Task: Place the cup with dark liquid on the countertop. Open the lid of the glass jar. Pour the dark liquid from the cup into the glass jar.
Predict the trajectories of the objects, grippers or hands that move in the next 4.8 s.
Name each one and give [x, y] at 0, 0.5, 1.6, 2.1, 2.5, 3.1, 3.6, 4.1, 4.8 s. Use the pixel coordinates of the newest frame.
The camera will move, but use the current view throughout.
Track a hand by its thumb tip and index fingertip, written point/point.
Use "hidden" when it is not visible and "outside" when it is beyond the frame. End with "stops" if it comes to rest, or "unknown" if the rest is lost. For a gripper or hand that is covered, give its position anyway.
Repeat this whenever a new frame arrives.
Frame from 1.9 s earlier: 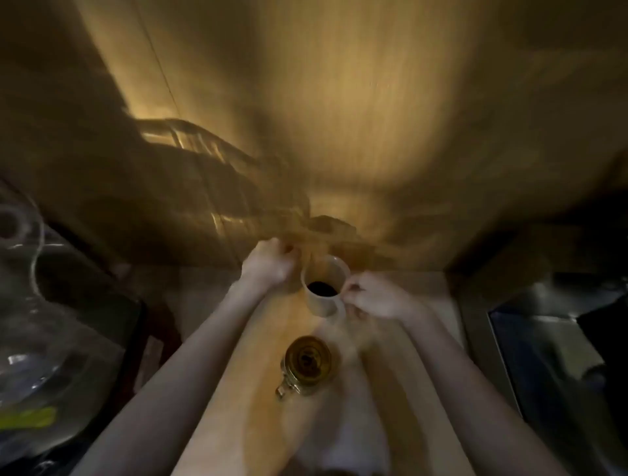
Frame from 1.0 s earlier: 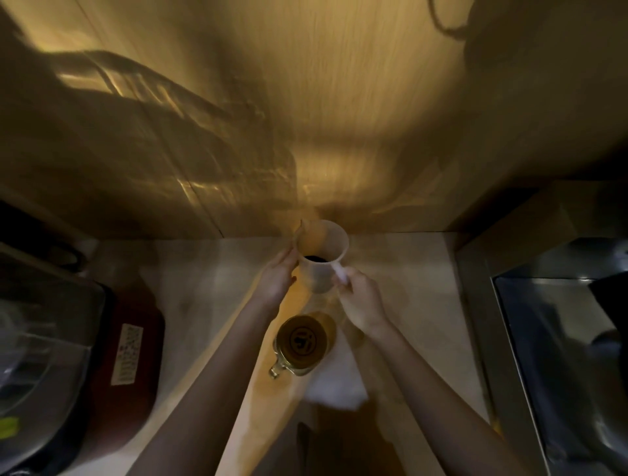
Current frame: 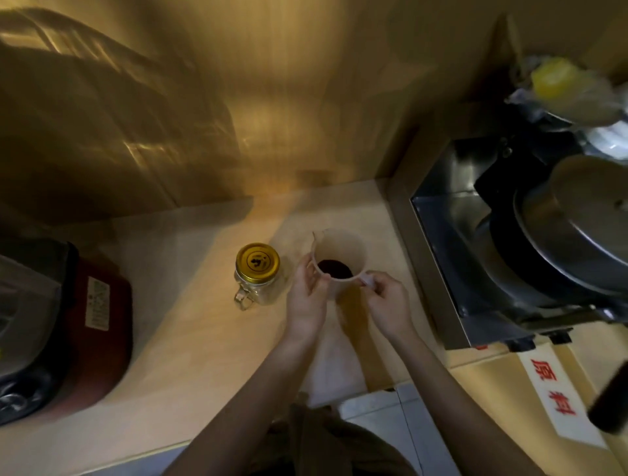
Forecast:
translucent plastic measuring cup: [338, 261] [344, 283] hidden [345, 290] stops
gold metal jar lid: [257, 262] [257, 262] [254, 261] [265, 246] [301, 220] [295, 253] stops
left hand: [331, 274]/[315, 249] [337, 298]/[326, 275] [279, 299]/[227, 258] [277, 287]/[241, 258] [277, 286]/[241, 260] [278, 286]/[243, 257] [279, 287]/[244, 259] [282, 289]/[240, 266] [281, 289]/[240, 264]
right hand: [360, 289]/[356, 294] [363, 313]/[362, 314] [237, 283]/[252, 226] [247, 260]/[257, 234] [290, 241]/[300, 213] [302, 272]/[281, 235] [305, 264]/[293, 235] [337, 237]/[338, 236] [356, 297]/[358, 320]

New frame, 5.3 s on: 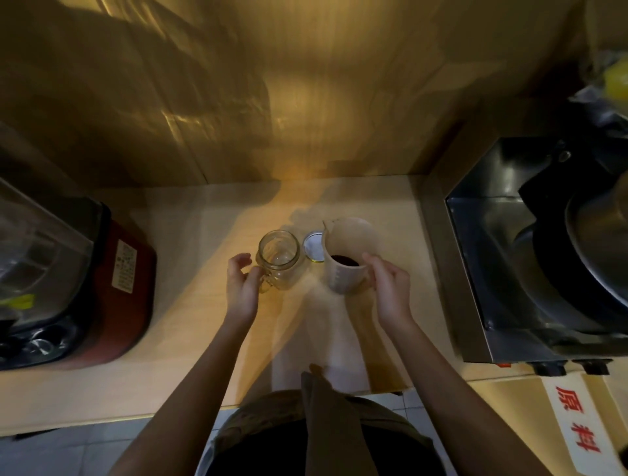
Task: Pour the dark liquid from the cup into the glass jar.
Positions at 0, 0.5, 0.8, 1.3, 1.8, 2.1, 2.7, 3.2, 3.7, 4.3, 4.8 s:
translucent plastic measuring cup: [348, 253] [335, 251] [341, 252] [355, 190] [339, 157] [327, 161] [334, 134] [331, 122] [329, 127] [329, 116] [326, 101]
glass jar with handle: [281, 260] [281, 256] [287, 259] [278, 240] [273, 231] [272, 227] [283, 209] [286, 199] [287, 206] [287, 199] [287, 194]
left hand: [263, 265]/[255, 258] [254, 266]/[269, 283] [257, 252]/[269, 278] [252, 205]/[257, 242] [251, 184]/[237, 227] [244, 179]/[242, 218] [249, 164]/[247, 207] [256, 164]/[251, 205] [256, 168]/[254, 205] [254, 161]/[255, 196] [251, 155]/[248, 191]
right hand: [365, 255]/[371, 277] [352, 253]/[351, 265] [360, 251]/[370, 267] [373, 148]/[387, 196] [338, 92]/[373, 124] [323, 92]/[354, 130] [313, 76]/[349, 106] [308, 71]/[343, 95] [300, 78]/[336, 103] [296, 58]/[335, 93] [292, 45]/[331, 79]

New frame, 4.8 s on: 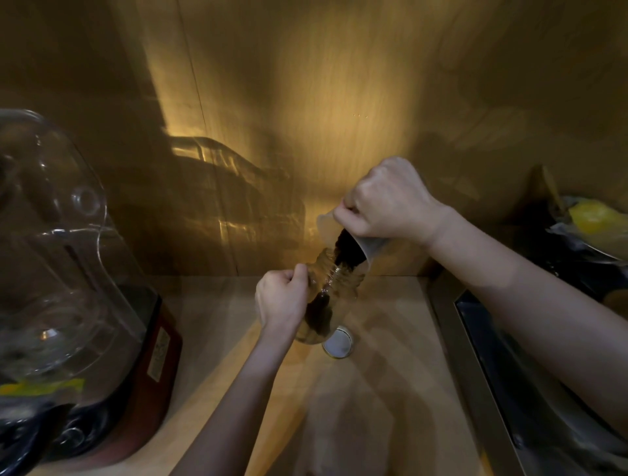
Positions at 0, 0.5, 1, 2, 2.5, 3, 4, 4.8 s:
translucent plastic measuring cup: [361, 230] [362, 231] [364, 227] [360, 214] [360, 202] [362, 198] [363, 198] [365, 192]
glass jar with handle: [327, 297] [329, 299] [329, 298] [328, 293] [326, 285] [326, 284] [327, 290] [330, 288]
left hand: [299, 264]/[296, 294] [301, 264]/[303, 293] [300, 263]/[302, 292] [298, 258]/[301, 286] [299, 253]/[300, 280] [296, 250]/[300, 280] [297, 255]/[302, 286] [300, 253]/[306, 283]
right hand: [344, 200]/[369, 220] [345, 198]/[374, 220] [342, 194]/[372, 216] [338, 188]/[370, 209] [334, 179]/[365, 202] [333, 178]/[366, 201] [334, 186]/[366, 209] [333, 184]/[364, 206]

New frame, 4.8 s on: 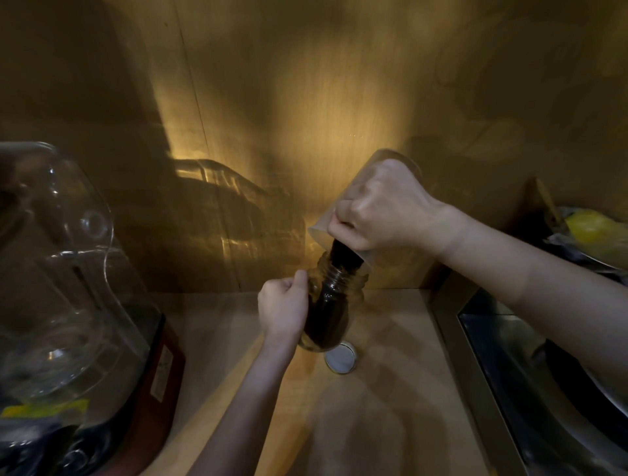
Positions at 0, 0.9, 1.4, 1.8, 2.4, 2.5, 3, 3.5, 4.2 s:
translucent plastic measuring cup: [361, 210] [364, 206] [362, 204] [358, 200] [358, 198] [357, 197] [357, 213] [343, 284] [318, 300]
glass jar with handle: [331, 303] [333, 302] [333, 302] [333, 300] [333, 301] [333, 301] [329, 307] [309, 346] [302, 368]
left hand: [301, 269]/[306, 299] [302, 270]/[306, 300] [302, 267]/[302, 298] [300, 267]/[302, 295] [301, 269]/[305, 296] [301, 268]/[304, 296] [300, 276]/[303, 306] [279, 324]/[284, 346] [273, 360]/[280, 371]
right hand: [329, 203]/[361, 223] [338, 205]/[369, 223] [332, 209]/[363, 225] [334, 205]/[366, 223] [333, 208]/[365, 222] [331, 209]/[364, 221] [342, 216]/[369, 233] [362, 261]/[376, 280] [340, 292]/[339, 312]

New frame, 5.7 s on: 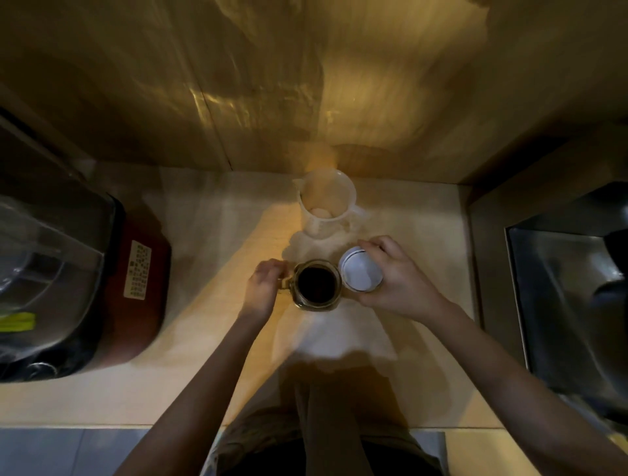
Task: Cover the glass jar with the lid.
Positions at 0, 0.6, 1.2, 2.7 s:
gold metal jar lid: [360, 269] [316, 283] [311, 279] [320, 284]
left hand: [283, 263]/[292, 274] [325, 318]/[317, 261] [328, 315]/[308, 256] [336, 322]/[300, 244]
right hand: [354, 298]/[360, 241] [312, 314]/[295, 256] [294, 299]/[311, 254] [310, 312]/[338, 231]

